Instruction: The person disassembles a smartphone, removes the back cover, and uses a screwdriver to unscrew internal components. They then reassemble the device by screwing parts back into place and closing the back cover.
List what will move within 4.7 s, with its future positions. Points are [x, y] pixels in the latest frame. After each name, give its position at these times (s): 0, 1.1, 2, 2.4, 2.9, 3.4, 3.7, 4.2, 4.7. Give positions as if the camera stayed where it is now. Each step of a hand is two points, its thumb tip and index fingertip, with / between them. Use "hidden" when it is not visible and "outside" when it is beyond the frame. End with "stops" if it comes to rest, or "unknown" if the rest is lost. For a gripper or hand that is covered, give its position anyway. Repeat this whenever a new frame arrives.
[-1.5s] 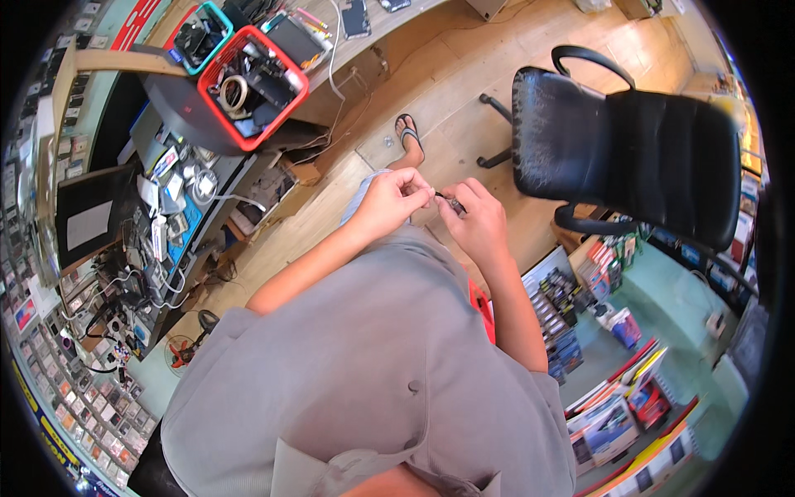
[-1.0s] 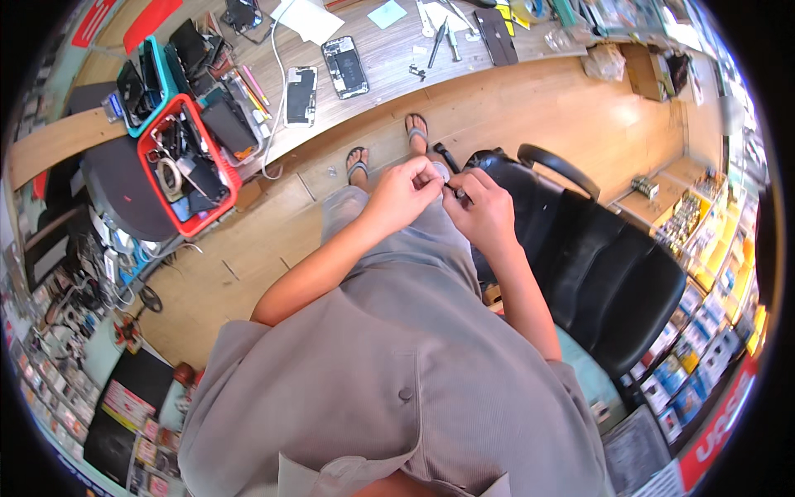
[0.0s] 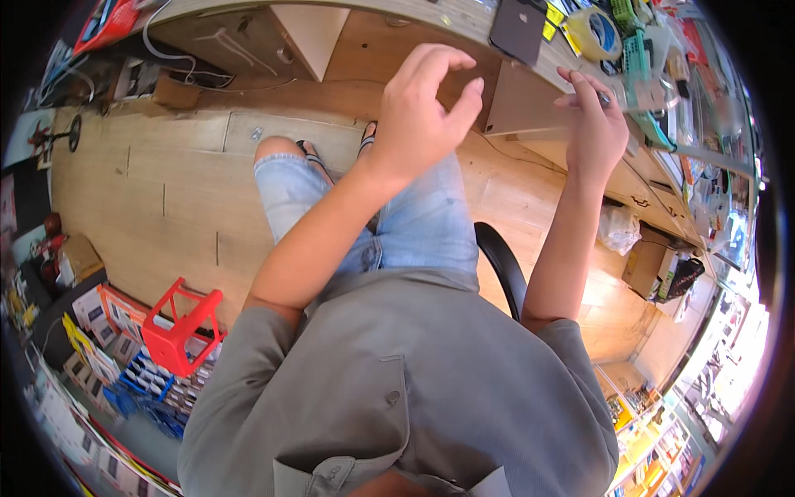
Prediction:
black smartphone with loose back cover: [519, 27] [505, 20] [509, 24] [510, 25] [513, 16] [506, 14] [498, 18] stops
silver precision screwdriver: [602, 99] hidden [573, 62] [579, 62] [592, 60] [555, 35] [530, 21] stops
left hand: [476, 83]/[468, 65] [491, 53]/outside [490, 68]/[503, 1] [492, 69]/outside [497, 45]/outside [481, 4]/outside [479, 14]/outside [475, 12]/outside [476, 13]/outside
right hand: [576, 78]/[571, 75] [558, 73]/[552, 73] [546, 47]/[546, 48] [548, 44]/[548, 46] [562, 41]/[563, 41] [536, 28]/[543, 23] [520, 18]/[526, 14] [517, 14]/[524, 15] [515, 12]/[523, 13]

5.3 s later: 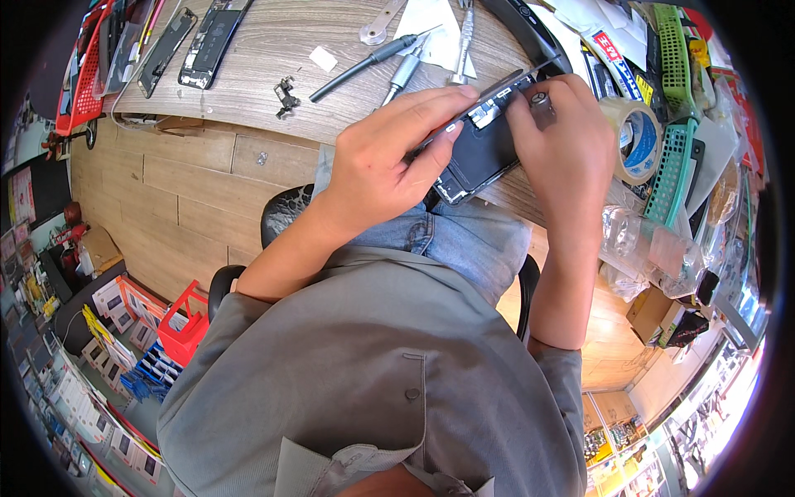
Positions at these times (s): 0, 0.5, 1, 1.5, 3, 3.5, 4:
silver precision screwdriver: [540, 102] [543, 100] [621, 149] [540, 201] [530, 174] stops
left hand: [448, 126]/[464, 94] [449, 129]/[469, 98] [444, 126]/[465, 91] [440, 124]/[443, 50] [466, 175]/[457, 162] [467, 174]/[457, 163] [463, 181]/[463, 163]
right hand: [519, 98]/[537, 103] [519, 97]/[539, 98] [596, 118]/[591, 102] [570, 171]/[561, 150] [542, 161]/[561, 144] stops

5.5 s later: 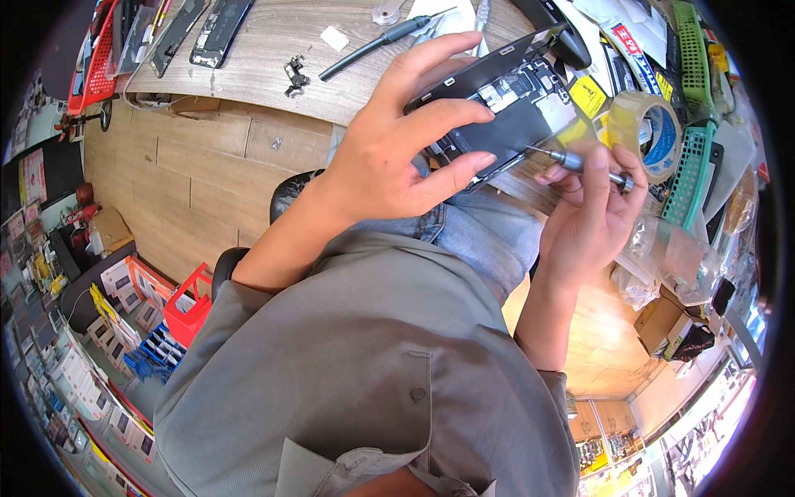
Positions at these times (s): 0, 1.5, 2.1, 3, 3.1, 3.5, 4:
black smartphone with loose back cover: [506, 119] [533, 131] [535, 118] [530, 123] stops
silver precision screwdriver: [579, 164] [597, 162] [594, 154] [592, 126] [591, 121] stops
left hand: [481, 155]/[495, 120] [488, 114]/[500, 87] [496, 138]/[512, 79] [499, 122]/[511, 76] [500, 126]/[510, 77] [505, 121]/[504, 78] [510, 125]/[515, 74]
right hand: [597, 153]/[614, 144] [613, 154]/[629, 146] [607, 145]/[625, 138] [595, 110]/[625, 110] [589, 103]/[622, 102] stops

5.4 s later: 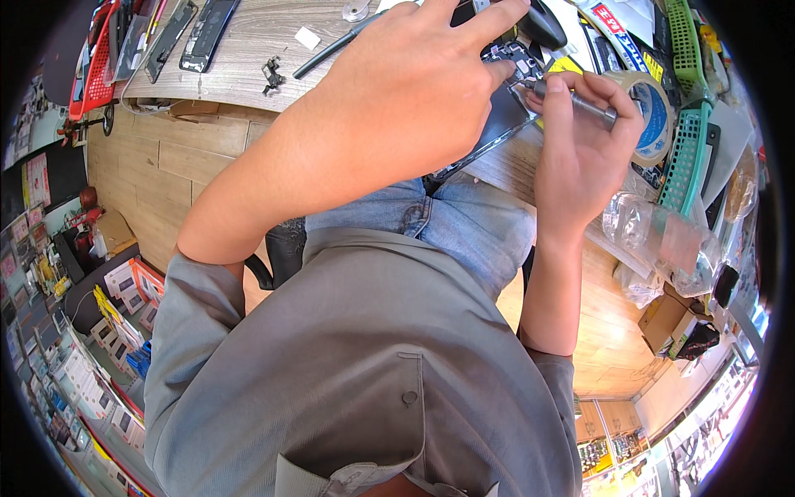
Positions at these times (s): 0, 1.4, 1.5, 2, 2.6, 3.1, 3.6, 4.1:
silver precision screwdriver: [570, 97] [571, 99] [570, 93] [565, 65] [561, 66] [563, 65] [559, 63] [568, 67]
right hand: [551, 81]/[589, 73] [545, 79]/[584, 70] [540, 76]/[582, 55] [531, 60]/[548, 24] [527, 58]/[544, 15] [524, 59]/[550, 23] [519, 54]/[543, 17] [535, 60]/[558, 33]

